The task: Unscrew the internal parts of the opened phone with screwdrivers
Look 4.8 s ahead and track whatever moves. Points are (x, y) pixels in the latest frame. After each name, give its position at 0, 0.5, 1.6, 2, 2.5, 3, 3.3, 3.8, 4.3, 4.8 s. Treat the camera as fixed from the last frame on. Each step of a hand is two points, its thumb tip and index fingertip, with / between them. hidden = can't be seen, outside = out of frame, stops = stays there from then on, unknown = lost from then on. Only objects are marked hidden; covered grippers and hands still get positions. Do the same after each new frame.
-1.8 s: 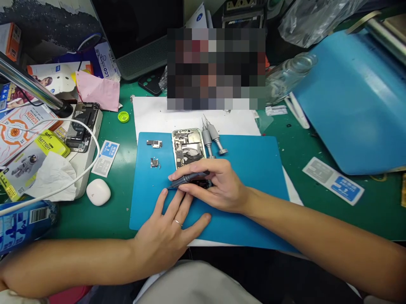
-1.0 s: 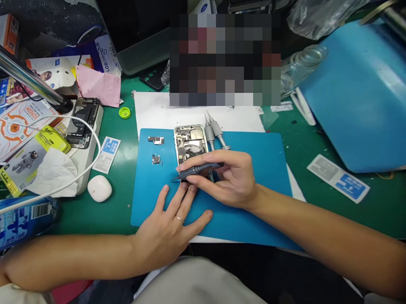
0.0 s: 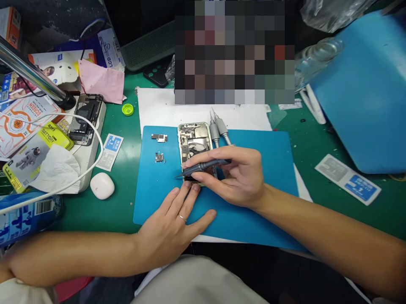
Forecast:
dark gray precision screwdriver: (204, 167) (227, 156) (241, 113) (229, 124) stops
light gray precision screwdriver: (221, 127) (221, 127) (221, 127) (221, 127) (222, 125) (240, 133) (244, 136) (245, 137) (254, 133) (241, 125)
left hand: (192, 230)/(214, 208) (194, 234)/(214, 208) (193, 239)/(214, 210) stops
right hand: (193, 176)/(200, 161) (207, 167)/(249, 132) (245, 136)/(225, 131) (255, 132)/(226, 133) (228, 150)/(218, 146) (237, 143)/(233, 135) (238, 146)/(238, 136) (240, 147)/(234, 136) (268, 132)/(251, 122) (227, 142)/(237, 110)

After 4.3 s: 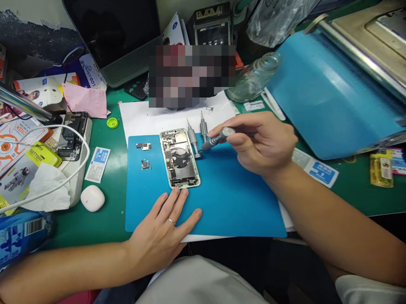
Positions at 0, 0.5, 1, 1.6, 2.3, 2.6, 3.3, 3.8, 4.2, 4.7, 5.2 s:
light gray precision screwdriver: (216, 139) (207, 133) (195, 177) (182, 183) (185, 174) (186, 172) (185, 166) (184, 160) (184, 161) (185, 164) (185, 178)
right hand: (228, 137)/(216, 129) (201, 146)/(203, 120) (189, 184)/(199, 172) (184, 189)/(185, 177) (183, 182)/(185, 164) (182, 181)/(182, 160) (182, 179)/(180, 153) (180, 171)/(178, 144) (181, 172)/(178, 145) (181, 176)/(180, 149) (181, 187)/(177, 174)

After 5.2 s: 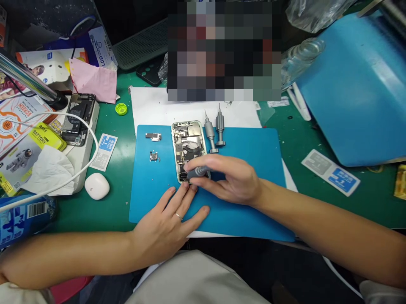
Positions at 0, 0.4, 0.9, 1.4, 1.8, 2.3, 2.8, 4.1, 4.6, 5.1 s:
light gray precision screwdriver: (199, 171) (196, 179) (195, 177) (197, 177) (197, 176) (198, 174) (200, 171) (197, 179) (198, 178) (199, 175)
right hand: (192, 182)/(194, 166) (195, 184)/(193, 185) (198, 182)/(195, 178) (198, 180)/(196, 173) (193, 180)/(196, 171) (198, 177)/(197, 168) (198, 180)/(207, 162) (192, 185)/(194, 181) (197, 183)/(195, 175) (195, 182)/(198, 170)

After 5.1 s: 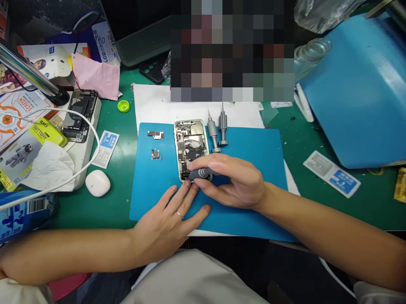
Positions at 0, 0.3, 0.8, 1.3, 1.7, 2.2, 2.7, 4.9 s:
light gray precision screwdriver: (202, 173) (203, 171) (201, 173) (200, 174) (206, 171) (197, 177) (194, 179) hidden
right hand: (198, 180)/(203, 167) (200, 178)/(205, 159) (197, 180)/(203, 168) (200, 180)/(204, 168) (202, 177)/(208, 163) (195, 184)/(200, 180) (190, 187)/(204, 193) (241, 187)/(240, 182)

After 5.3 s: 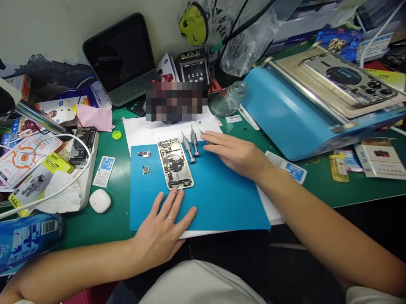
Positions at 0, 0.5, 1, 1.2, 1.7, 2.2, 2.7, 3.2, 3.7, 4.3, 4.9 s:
dark gray precision screwdriver: (194, 139) (194, 140) (194, 144) (208, 148) (233, 142) (228, 144) (237, 143) (267, 132) (261, 141) (200, 184) (144, 187)
light gray precision screwdriver: (206, 138) (203, 146) stops
right hand: (216, 150)/(201, 151) (202, 158)/(193, 150) (204, 158)/(197, 158) (213, 153)/(207, 153) (254, 128)/(242, 132) (221, 146)/(214, 143) (237, 142)/(228, 150) (264, 123)/(262, 150) (244, 133)/(258, 158) (195, 189)/(193, 154) (151, 194)/(137, 182)

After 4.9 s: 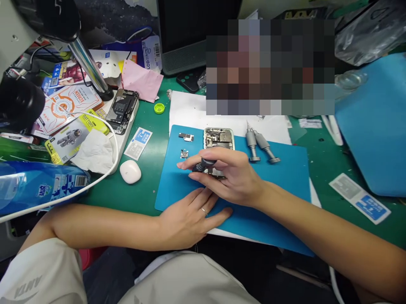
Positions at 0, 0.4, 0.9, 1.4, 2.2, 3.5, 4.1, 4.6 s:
dark gray precision screwdriver: (203, 165) (196, 166) (267, 139) (279, 139) (275, 141) (273, 141) (269, 146) (273, 141)
left hand: (209, 227)/(230, 207) (207, 228)/(229, 207) (243, 211)/(232, 197) (222, 161)/(220, 150) (245, 100)/(247, 86) (228, 170)/(217, 156) (225, 162)/(221, 161) (224, 161)/(218, 153)
right hand: (193, 176)/(195, 157) (186, 173)/(186, 166) (271, 132)/(294, 109) (281, 136)/(293, 115) (274, 137)/(281, 118) (271, 136)/(287, 122) (252, 152)/(280, 132) (259, 146)/(296, 117)

